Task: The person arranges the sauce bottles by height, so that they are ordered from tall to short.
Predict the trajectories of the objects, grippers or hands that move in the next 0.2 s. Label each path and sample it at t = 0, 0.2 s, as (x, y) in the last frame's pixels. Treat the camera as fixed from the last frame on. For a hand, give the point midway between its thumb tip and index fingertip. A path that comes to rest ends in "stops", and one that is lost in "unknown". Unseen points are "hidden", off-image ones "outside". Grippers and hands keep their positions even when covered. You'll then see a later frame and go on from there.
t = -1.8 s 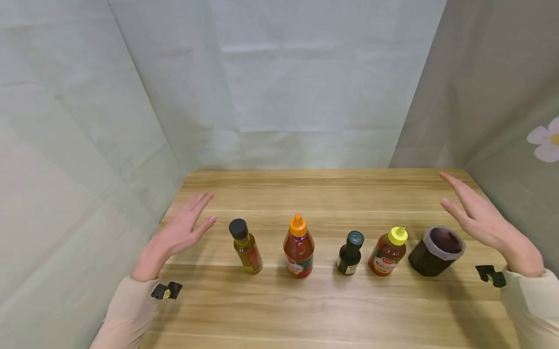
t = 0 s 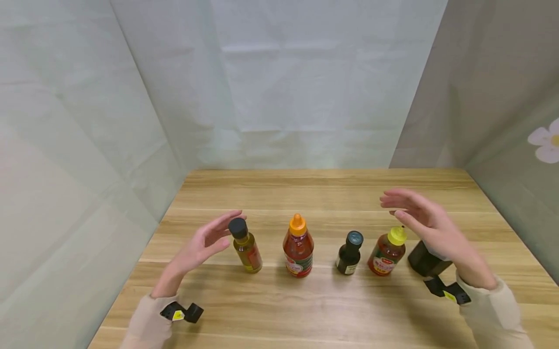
right hand: (382, 203) (369, 206)

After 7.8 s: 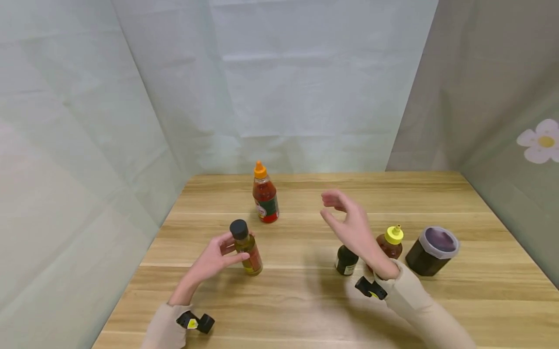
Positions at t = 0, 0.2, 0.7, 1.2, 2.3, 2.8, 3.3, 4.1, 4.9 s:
olive oil bottle with black cap: (247, 249) (247, 249) (247, 249) (247, 249) (247, 246) (258, 235) (268, 226) (289, 215) (298, 204)
left hand: (239, 244) (239, 244) (239, 244) (240, 244) (240, 242) (251, 227) (261, 217) (283, 211) (293, 199)
right hand: (311, 204) (316, 212) (334, 227) (336, 245) stops

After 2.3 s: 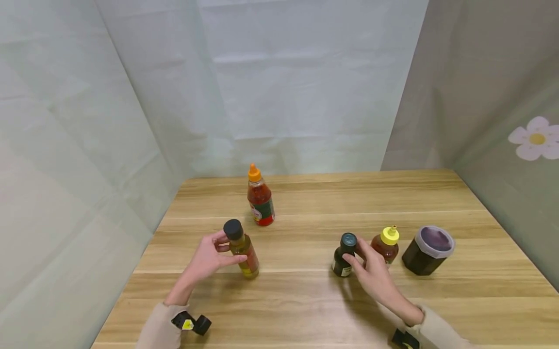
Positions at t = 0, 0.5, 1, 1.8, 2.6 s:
olive oil bottle with black cap: (242, 250) (253, 238) (263, 229) (285, 218) (293, 206)
left hand: (235, 246) (246, 231) (256, 220) (279, 214) (288, 202)

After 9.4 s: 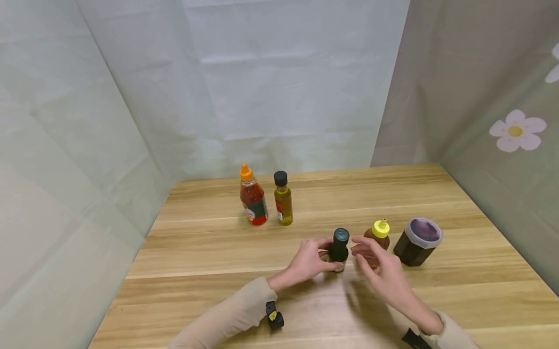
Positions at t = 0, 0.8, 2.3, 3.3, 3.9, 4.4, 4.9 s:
squeeze bottle with yellow cap: (376, 239) (376, 239) (374, 246) (364, 225) (347, 209) (331, 203) (318, 200)
right hand: (347, 249) (384, 232) (366, 240) (353, 220) (337, 201) (322, 193) (307, 191)

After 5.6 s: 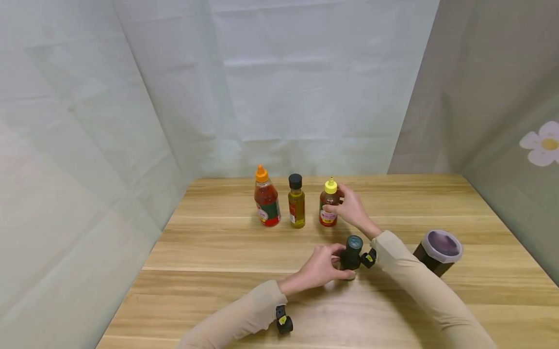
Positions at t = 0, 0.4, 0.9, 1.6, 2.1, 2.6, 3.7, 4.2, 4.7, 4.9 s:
dark jar with translucent lid: (438, 253) (438, 253) (438, 253) (438, 253) (438, 253) (438, 253) (438, 253) (436, 254) (425, 241) (421, 233)
right hand: (317, 196) (317, 197) (319, 194) (343, 193) (371, 200) (394, 212) (432, 244) (430, 244) (421, 231) (415, 222)

